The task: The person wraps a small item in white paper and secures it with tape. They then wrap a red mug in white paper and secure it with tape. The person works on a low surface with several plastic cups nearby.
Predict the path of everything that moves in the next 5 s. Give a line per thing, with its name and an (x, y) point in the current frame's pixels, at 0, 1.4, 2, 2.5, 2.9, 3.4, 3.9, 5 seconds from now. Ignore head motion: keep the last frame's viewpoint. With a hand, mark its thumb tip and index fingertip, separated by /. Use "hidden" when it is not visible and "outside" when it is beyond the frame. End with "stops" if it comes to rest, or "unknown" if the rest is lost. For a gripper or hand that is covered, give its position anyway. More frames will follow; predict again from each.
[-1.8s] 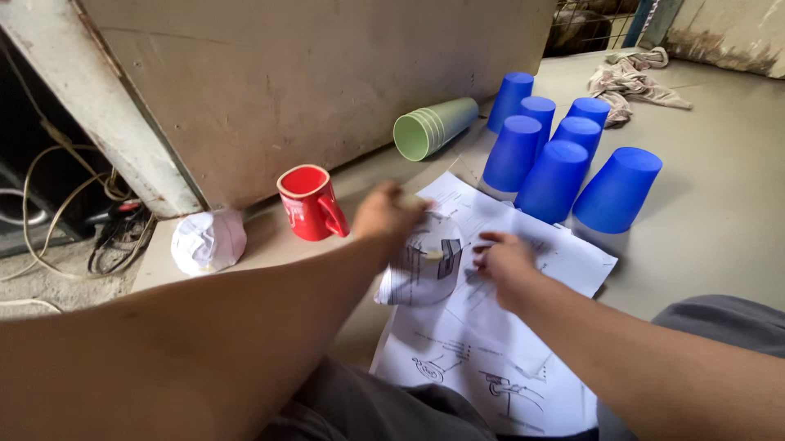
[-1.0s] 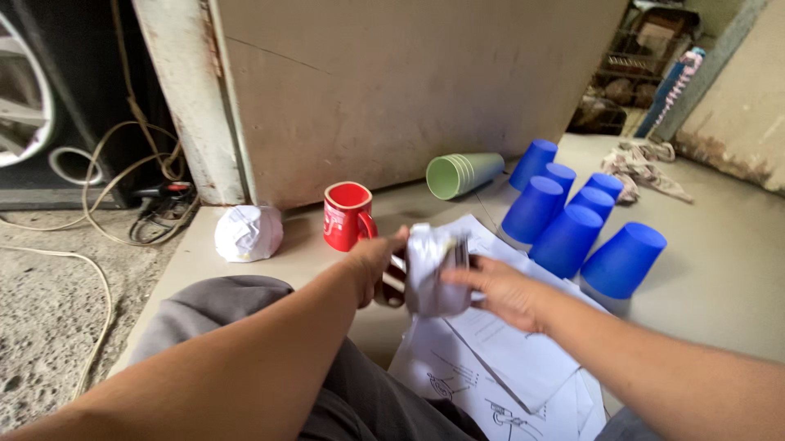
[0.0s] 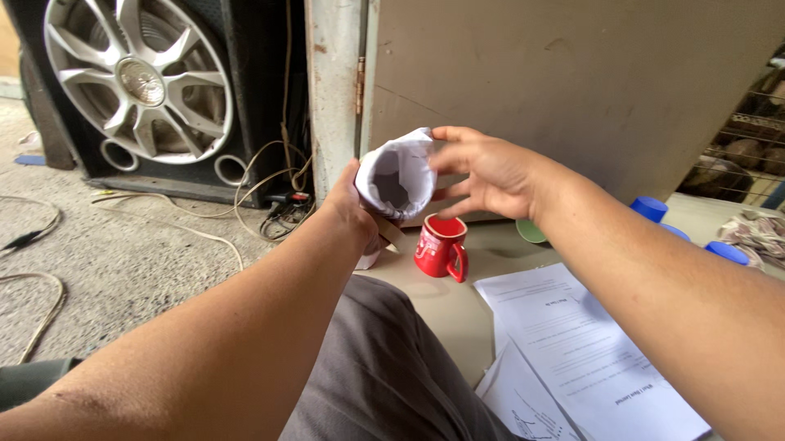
larger paper-wrapped mug: (397, 175) (392, 246) (415, 251) stops
masking tape roll: (388, 230) (330, 214) (395, 217) (438, 194) (447, 224) (456, 260) stops
red Nescafe mug: (440, 247) (440, 247) (453, 245) (619, 301) (653, 318) (639, 317) (565, 314) (554, 319)
printed white paper sheet: (583, 349) (583, 349) (583, 349) (583, 349) (583, 349) (568, 303) (541, 290) (548, 292)
left hand: (358, 150)/(392, 166) (361, 217)/(345, 207) (422, 232)/(412, 227) (445, 225)/(448, 213) (492, 272)/(493, 236) (571, 402)/(577, 355) (522, 355)/(524, 358) (531, 341)/(550, 321)
right hand: (437, 154)/(427, 140) (411, 227)/(415, 246) (463, 235)/(463, 248) (625, 322)/(632, 321) (651, 341)/(664, 341) (634, 344)/(652, 337) (565, 338)/(580, 327) (574, 352)/(565, 329)

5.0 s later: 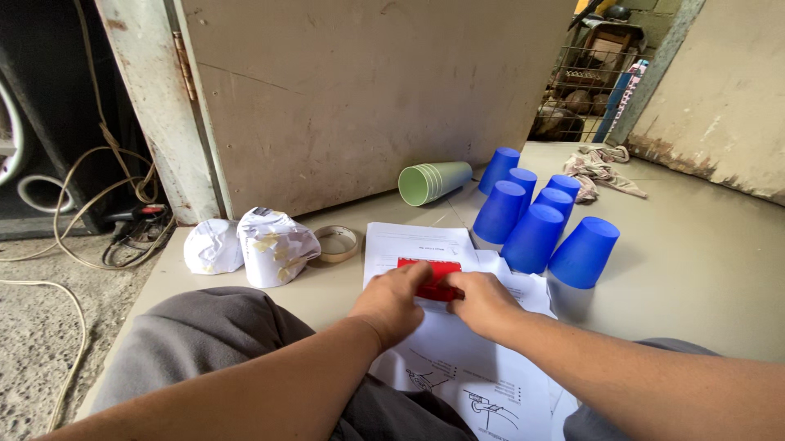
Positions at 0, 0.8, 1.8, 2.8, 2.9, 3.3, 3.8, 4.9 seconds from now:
masking tape roll: (334, 244) (334, 244) (334, 244) (334, 244) (334, 244) (334, 244) hidden (463, 123)
red Nescafe mug: (430, 278) (423, 274) hidden hidden hidden hidden (429, 299) (429, 299)
printed white paper sheet: (417, 255) (423, 261) (419, 305) (445, 293) (445, 291) (450, 297) (439, 345) (439, 345)
left hand: (410, 307)/(424, 283) (424, 302)/(427, 298) (433, 296)/(429, 283) (413, 285)/(422, 282) (416, 277)/(426, 272) (428, 267)/(424, 260) (365, 240)/(358, 232) (421, 91)/(427, 98)
right hand: (451, 304)/(442, 285) (443, 306)/(447, 301) (423, 319)/(424, 292) (435, 292)/(441, 280) (433, 282)/(442, 271) (434, 272)/(441, 263) (492, 236)/(489, 237) (519, 107)/(508, 104)

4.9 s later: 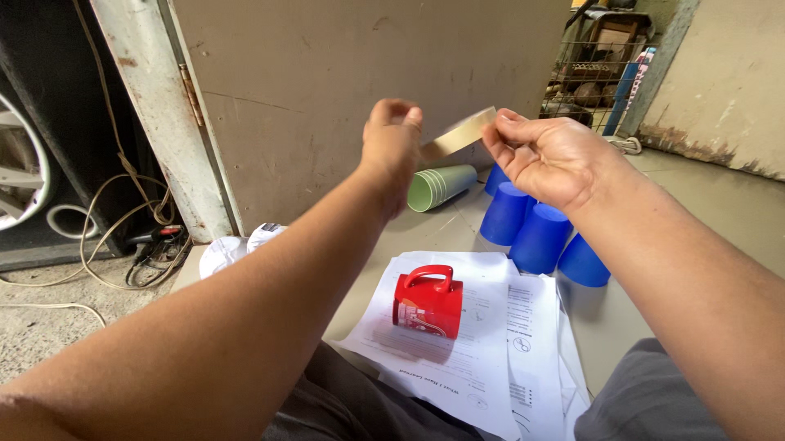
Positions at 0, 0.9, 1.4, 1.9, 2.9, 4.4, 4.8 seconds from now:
masking tape roll: (457, 135) (498, 138) (489, 139) (456, 211) (471, 186) (509, 167) (507, 158)
left hand: (415, 109)/(422, 114) (483, 129)/(490, 136) (475, 134)/(489, 147) (461, 157)/(472, 190) (468, 140)/(482, 161) (503, 160)/(513, 173) (501, 163)/(508, 171)
right hand: (509, 117)/(499, 114) (510, 127)/(499, 132) (483, 165)/(472, 175) (472, 186)/(469, 202) (493, 157)/(486, 142) (512, 182)/(503, 197) (494, 191)/(485, 200)

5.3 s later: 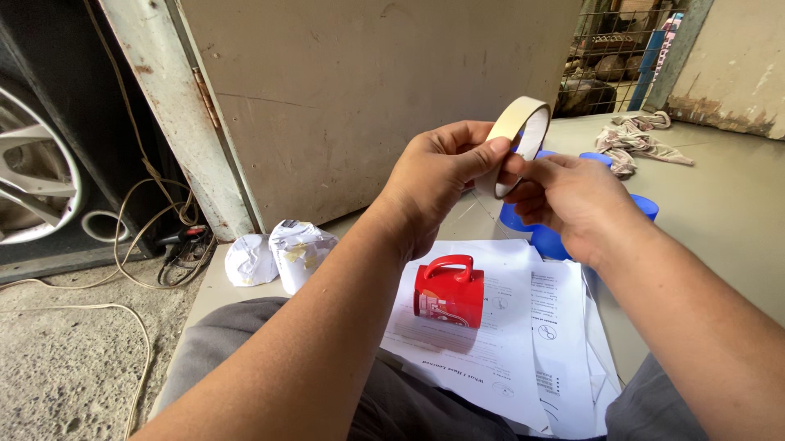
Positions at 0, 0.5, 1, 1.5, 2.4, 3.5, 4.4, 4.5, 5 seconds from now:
masking tape roll: (514, 147) (505, 139) (502, 195) (501, 142) (446, 188) (431, 211) (419, 242) hidden hidden
left hand: (504, 137)/(515, 140) (500, 141)/(507, 150) (505, 165)/(514, 179) (454, 139)/(476, 140) (458, 114)/(451, 154) (446, 145)/(440, 192) (448, 193)/(443, 205) (444, 201)/(436, 208) (437, 212)/(416, 211)
right hand: (521, 163)/(515, 177) (490, 173)/(493, 191) (523, 160)/(509, 151) (534, 134)/(538, 107) (453, 160)/(474, 160) (468, 165)/(470, 170) (452, 167)/(470, 84) (450, 175)/(477, 95) (435, 197)/(468, 133)

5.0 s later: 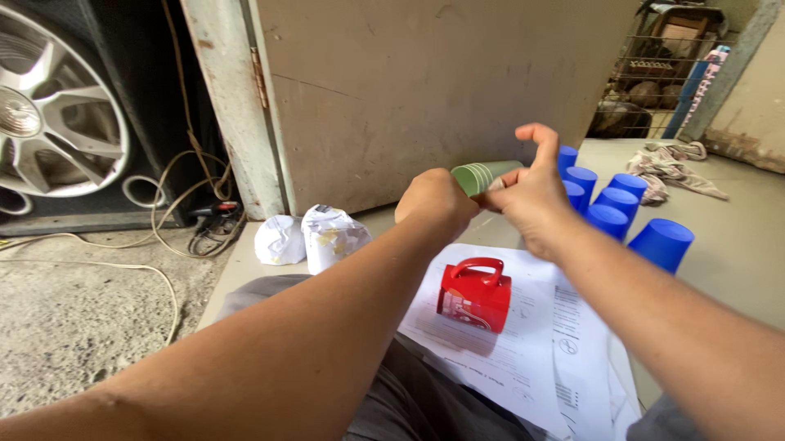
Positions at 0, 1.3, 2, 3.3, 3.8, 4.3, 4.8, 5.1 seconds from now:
red Nescafe mug: (473, 298) (473, 298) (473, 298) hidden hidden (493, 305) (471, 310) (465, 311)
printed white paper sheet: (488, 341) (488, 341) (488, 341) (494, 287) (492, 298) (504, 320) (494, 322) (494, 322)
strip of masking tape: hidden (530, 202) (506, 202) (545, 236) (536, 255) (527, 273) (515, 269) (515, 279)
left hand: (477, 210)/(456, 207) (355, 215)/(359, 171) (483, 199)/(472, 184) (476, 239)/(476, 238) (474, 262)/(474, 268) (476, 313)/(472, 304) (495, 287)/(471, 283) (467, 306)/(469, 284)
right hand: (478, 195)/(517, 136) (542, 236)/(559, 171) (546, 193)/(540, 171) (521, 243)/(521, 233) (493, 269)/(501, 277) (505, 284)/(504, 274) (495, 353)/(496, 289) (484, 323)/(492, 308)

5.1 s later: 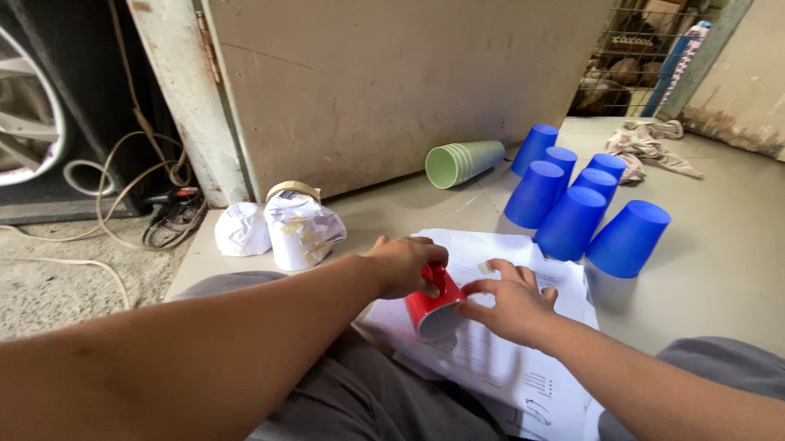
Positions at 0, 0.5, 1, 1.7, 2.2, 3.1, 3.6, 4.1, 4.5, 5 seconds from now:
red Nescafe mug: (435, 304) (424, 338) (429, 355) (433, 356) (445, 329) (450, 283) (449, 267) (449, 271) (444, 270) (448, 280)
printed white paper sheet: (460, 328) (460, 328) (465, 309) (461, 307) (456, 289) (446, 256) (446, 256) (446, 256) (456, 254) (451, 275)
strip of masking tape: (487, 267) (495, 267) (501, 268) (499, 232) (494, 195) hidden hidden hidden (472, 250) hidden
left hand: (437, 298)/(439, 274) (456, 314)/(450, 295) (464, 316)/(463, 309) (471, 320)/(468, 312) (476, 300)/(475, 275) (458, 266)/(456, 250) (445, 239)/(448, 238) (454, 240)/(440, 227) (452, 253)/(452, 240) (447, 249)/(459, 239)
right hand: (455, 315)/(464, 298) (487, 298)/(493, 278) (487, 287)/(497, 267) (479, 272)/(487, 262) (487, 223)/(486, 221) (464, 321)/(460, 291) (456, 333)/(445, 298) (455, 333)/(455, 325) (457, 278)/(463, 281) (434, 368)/(436, 331)

